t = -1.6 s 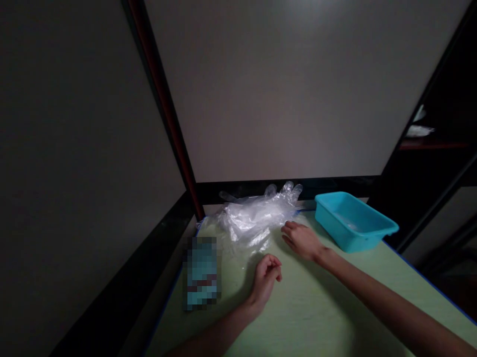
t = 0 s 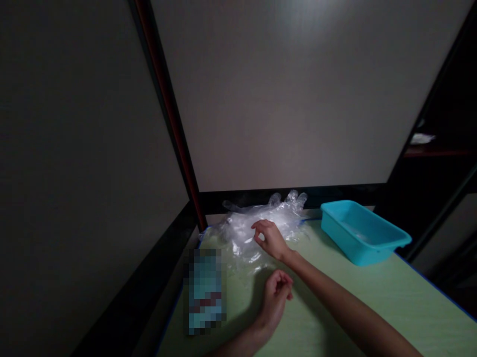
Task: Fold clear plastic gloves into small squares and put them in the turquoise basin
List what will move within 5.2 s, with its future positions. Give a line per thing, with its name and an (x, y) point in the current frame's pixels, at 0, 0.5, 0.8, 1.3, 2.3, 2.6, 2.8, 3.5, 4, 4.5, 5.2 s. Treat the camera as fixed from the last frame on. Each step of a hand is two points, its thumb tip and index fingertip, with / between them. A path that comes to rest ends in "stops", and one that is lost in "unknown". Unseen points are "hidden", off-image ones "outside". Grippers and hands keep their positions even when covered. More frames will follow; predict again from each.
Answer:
clear plastic glove: (255, 241) (307, 244) (316, 274) (315, 271) (316, 292) (316, 316) (326, 325) (325, 331) (323, 329) (327, 329) (332, 340)
right hand: (256, 236)/(254, 240) (333, 239)/(337, 239) (335, 259)/(342, 257) (343, 263)/(342, 256) (338, 265)/(341, 267) (359, 311)/(358, 304) (374, 300)/(385, 297) (307, 300)/(295, 271) (320, 300)/(310, 270) (338, 290)/(328, 263) (308, 327)/(292, 291)

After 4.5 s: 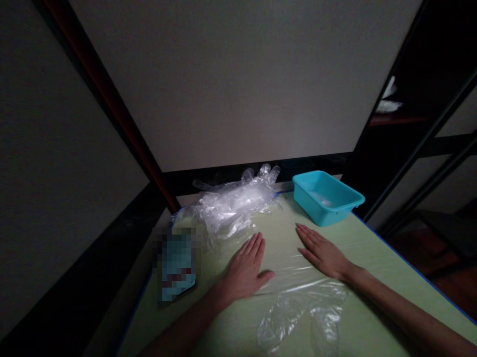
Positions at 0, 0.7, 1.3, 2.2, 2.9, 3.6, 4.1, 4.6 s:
clear plastic glove: (289, 283) (291, 290) (286, 286) hidden (286, 274) (284, 274) stops
left hand: (272, 276)/(266, 242) (275, 301)/(265, 265) (279, 315)/(261, 267) unknown
right hand: (301, 251)/(295, 229) (271, 284)/(259, 258) (282, 282)/(274, 254) unknown

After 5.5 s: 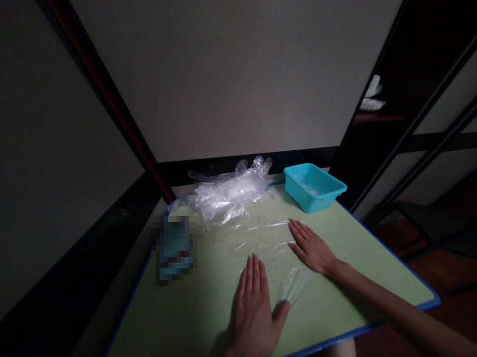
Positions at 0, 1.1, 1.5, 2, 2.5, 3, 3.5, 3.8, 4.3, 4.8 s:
left hand: (287, 300)/(263, 264) (289, 304)/(263, 265) (288, 304)/(262, 264) (288, 305)/(262, 263) (285, 311)/(271, 265) (282, 314)/(282, 289) (281, 314)/(283, 289) (291, 322)/(290, 281) (267, 299)/(277, 277) (242, 259)/(248, 276)
right hand: (290, 245)/(289, 225) (271, 269)/(265, 243) (292, 252)/(288, 230) (317, 241)/(314, 221) (313, 278)/(306, 274) (307, 282)/(302, 283) (326, 262)/(322, 263) (326, 259)/(319, 260) (320, 260)/(307, 258) (333, 248)/(317, 245)

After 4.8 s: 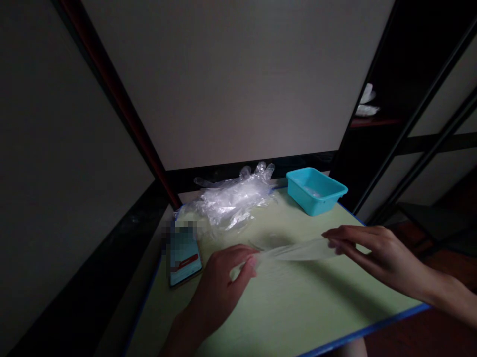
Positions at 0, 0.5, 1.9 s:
clear plastic glove: (285, 252) (295, 247) (278, 253)
left hand: (254, 259)/(260, 275) (262, 205)/(265, 215) (273, 221)/(277, 223)
right hand: (339, 246)/(324, 244) (343, 205)/(337, 212) (298, 241)/(292, 241)

